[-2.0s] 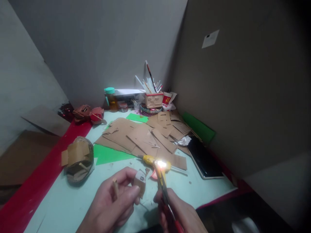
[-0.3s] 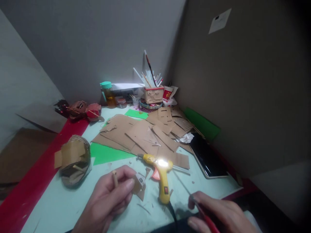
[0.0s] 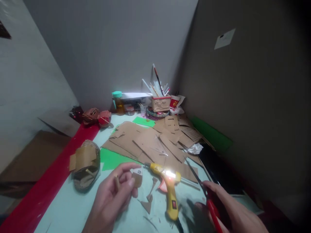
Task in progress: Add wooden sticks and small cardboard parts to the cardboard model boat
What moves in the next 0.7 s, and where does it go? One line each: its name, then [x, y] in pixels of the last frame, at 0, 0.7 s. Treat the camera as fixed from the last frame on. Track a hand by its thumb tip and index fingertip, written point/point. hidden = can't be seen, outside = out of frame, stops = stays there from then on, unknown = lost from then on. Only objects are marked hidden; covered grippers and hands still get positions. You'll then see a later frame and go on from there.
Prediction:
short wooden stick: [117, 184] [115, 174]
small cardboard piece with white label: [137, 180] [134, 170]
left hand: [136, 173]/[136, 166] [132, 166]/[134, 167]

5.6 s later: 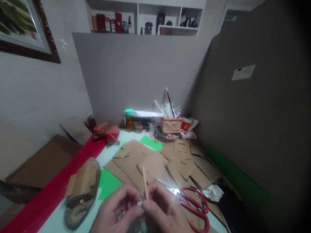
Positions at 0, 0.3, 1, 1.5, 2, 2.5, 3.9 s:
short wooden stick: [145, 183] [142, 180] [163, 198] [163, 198] [155, 200] [149, 197] [132, 184]
small cardboard piece with white label: [140, 205] [136, 199] [149, 223] [152, 231] [152, 231] [148, 222] [141, 200]
right hand: [140, 200]/[147, 205] [146, 189]/[140, 201] [161, 177]/[159, 191] [162, 175]/[160, 186] [152, 185]/[153, 199] [147, 197]/[145, 205] [138, 203]/[141, 207]

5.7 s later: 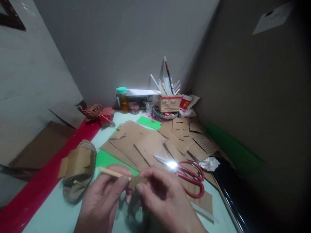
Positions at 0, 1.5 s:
short wooden stick: [114, 173] [120, 168]
left hand: [134, 173]/[128, 174] [122, 163]/[127, 168]

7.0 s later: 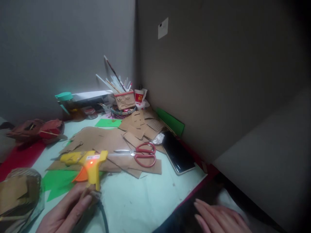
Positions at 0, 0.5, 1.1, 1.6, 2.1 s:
red-handled scissors: [137, 154] [137, 154] [137, 154] [140, 145] [105, 187]
short wooden stick: hidden hidden [98, 190] [24, 204] [14, 212]
small cardboard piece with white label: hidden hidden [104, 195] [66, 186] [57, 195]

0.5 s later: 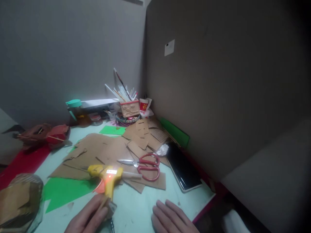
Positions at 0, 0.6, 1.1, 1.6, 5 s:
red-handled scissors: [142, 166] [142, 166] [144, 156] [108, 204] [155, 198]
short wooden stick: hidden [99, 204] [29, 217] [20, 226] hidden
small cardboard piece with white label: hidden [106, 211] [71, 199] [62, 210] hidden
right hand: outside/[150, 221] [156, 179]/[149, 173] [149, 161]/[145, 154] outside/[104, 211] [156, 200]/[152, 181]

